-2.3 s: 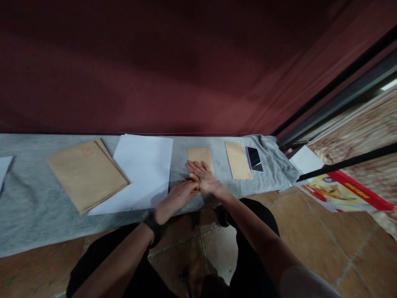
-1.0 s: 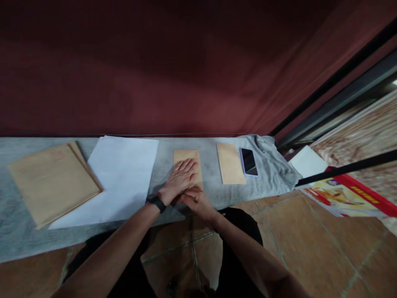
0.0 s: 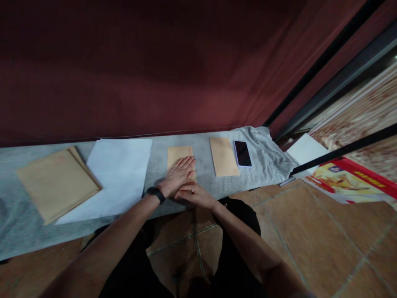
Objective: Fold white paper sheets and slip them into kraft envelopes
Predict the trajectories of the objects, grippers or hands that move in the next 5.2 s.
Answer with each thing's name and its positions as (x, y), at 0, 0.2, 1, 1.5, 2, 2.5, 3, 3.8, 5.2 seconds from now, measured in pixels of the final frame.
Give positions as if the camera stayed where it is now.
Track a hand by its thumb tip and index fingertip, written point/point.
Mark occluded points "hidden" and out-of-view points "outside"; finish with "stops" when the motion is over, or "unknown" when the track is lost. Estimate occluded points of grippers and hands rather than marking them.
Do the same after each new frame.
left hand: (193, 172)/(195, 161) (191, 176)/(196, 166) (190, 188)/(197, 172) (197, 199)/(198, 183) (200, 213)/(200, 190) (197, 217)/(200, 194) (195, 212)/(200, 195) (183, 193)/(192, 188) (182, 185)/(183, 170)
right hand: (176, 194)/(174, 201) (178, 197)/(176, 203) (185, 190)/(184, 199) (193, 174)/(188, 172) (187, 173)/(186, 162) (186, 162)/(189, 152) (186, 171)/(187, 159) (190, 171)/(187, 163) (186, 184)/(183, 170)

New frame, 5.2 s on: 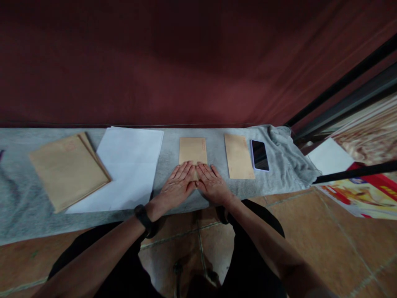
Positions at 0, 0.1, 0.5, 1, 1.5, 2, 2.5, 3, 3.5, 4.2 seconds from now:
left hand: (193, 184)/(195, 167) (192, 182)/(194, 167) (192, 179)/(194, 164) (193, 169)/(192, 157) (192, 159)/(189, 148) (195, 167)/(192, 154) (195, 173)/(193, 159) (197, 182)/(196, 166) (198, 184)/(197, 168) (196, 187)/(195, 166)
right hand: (197, 183)/(195, 168) (196, 185)/(195, 170) (196, 180)/(194, 167) (194, 161)/(197, 151) (196, 155)/(200, 145) (197, 160)/(200, 150) (199, 166)/(200, 155) (198, 169)/(200, 158) (198, 173)/(197, 162) (195, 186)/(193, 171)

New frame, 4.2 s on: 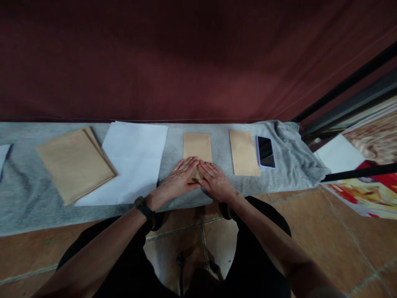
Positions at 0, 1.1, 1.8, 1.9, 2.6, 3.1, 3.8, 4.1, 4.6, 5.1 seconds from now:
small kraft envelope: (198, 156) (198, 156) (198, 157) (198, 157) (197, 154) (195, 163) (194, 164) (194, 163) (193, 160) (201, 149)
left hand: (200, 183)/(199, 162) (198, 175)/(199, 163) (207, 185)/(208, 169) (207, 185)/(208, 168) (206, 180)/(207, 165) (202, 169)/(200, 156) (201, 154)/(198, 141) (209, 161)/(206, 148) (216, 184)/(211, 165) (202, 170)/(206, 156)
right hand: (199, 182)/(197, 167) (213, 171)/(208, 168) (213, 167)/(211, 166) (212, 167)/(212, 165) (208, 173)/(209, 156) (210, 174)/(206, 161) (211, 175)/(207, 162) (211, 175)/(205, 165) (208, 175)/(205, 164) (217, 159)/(214, 148)

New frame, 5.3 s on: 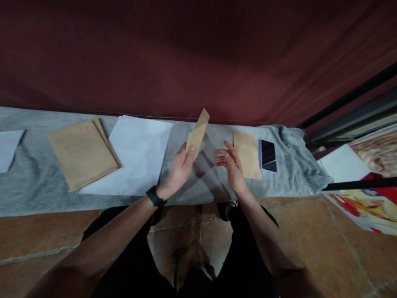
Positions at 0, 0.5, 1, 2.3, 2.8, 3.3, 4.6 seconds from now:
small kraft envelope: (197, 136) (205, 151) (207, 154) (205, 160) (205, 161) (202, 162) (268, 154)
left hand: (194, 147)/(199, 145) (200, 161)/(202, 159) (194, 168)/(192, 162) (198, 180)/(194, 184) (197, 183)/(192, 183) (193, 184)/(197, 180) (197, 184)/(204, 180)
right hand: (227, 154)/(223, 142) (215, 156)/(218, 146) (218, 158)/(216, 153) (197, 172)/(198, 160) (199, 185)/(201, 170) (216, 191)/(222, 177) (257, 173)/(260, 180)

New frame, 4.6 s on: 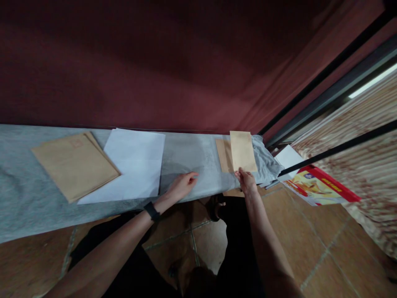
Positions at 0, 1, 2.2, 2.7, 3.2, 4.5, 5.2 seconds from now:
small kraft envelope: (243, 151) (229, 156) stops
creased white paper sheet: (132, 165) (133, 165) (172, 168) (178, 171) (154, 172) (136, 168) (135, 141)
creased white paper sheet: hidden hidden hidden hidden (185, 171) hidden (132, 164)
left hand: (195, 180)/(199, 177) (171, 170)/(170, 162) (193, 174)/(197, 176) (181, 164)/(179, 158) (164, 161)/(153, 151) (115, 153)/(114, 156) (110, 135)/(111, 140)
right hand: (237, 166)/(240, 171) (228, 168)/(227, 173) (200, 164)/(198, 169) (199, 167)/(199, 167) (198, 161)/(198, 163) unknown

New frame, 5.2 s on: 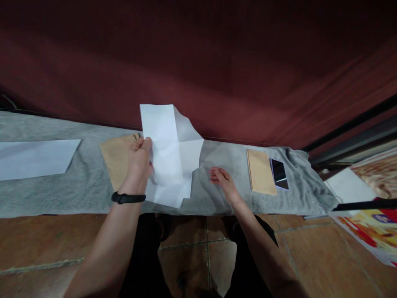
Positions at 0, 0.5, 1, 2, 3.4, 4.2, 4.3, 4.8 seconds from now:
creased white paper sheet: (171, 145) (221, 170) (224, 175) stops
left hand: (152, 139)/(152, 144) (205, 160)/(205, 162) (206, 170)/(204, 157) (221, 178)/(213, 164) (221, 192)/(214, 174) (231, 201)/(229, 188) (230, 198)/(229, 185) (224, 177)/(223, 167)
right hand: (215, 170)/(212, 171) (240, 168)/(239, 161) (240, 176)/(241, 165) (222, 179)/(223, 167) (228, 188)/(230, 176) (224, 181)/(222, 171) (225, 179)/(223, 170) (225, 170)/(223, 163)

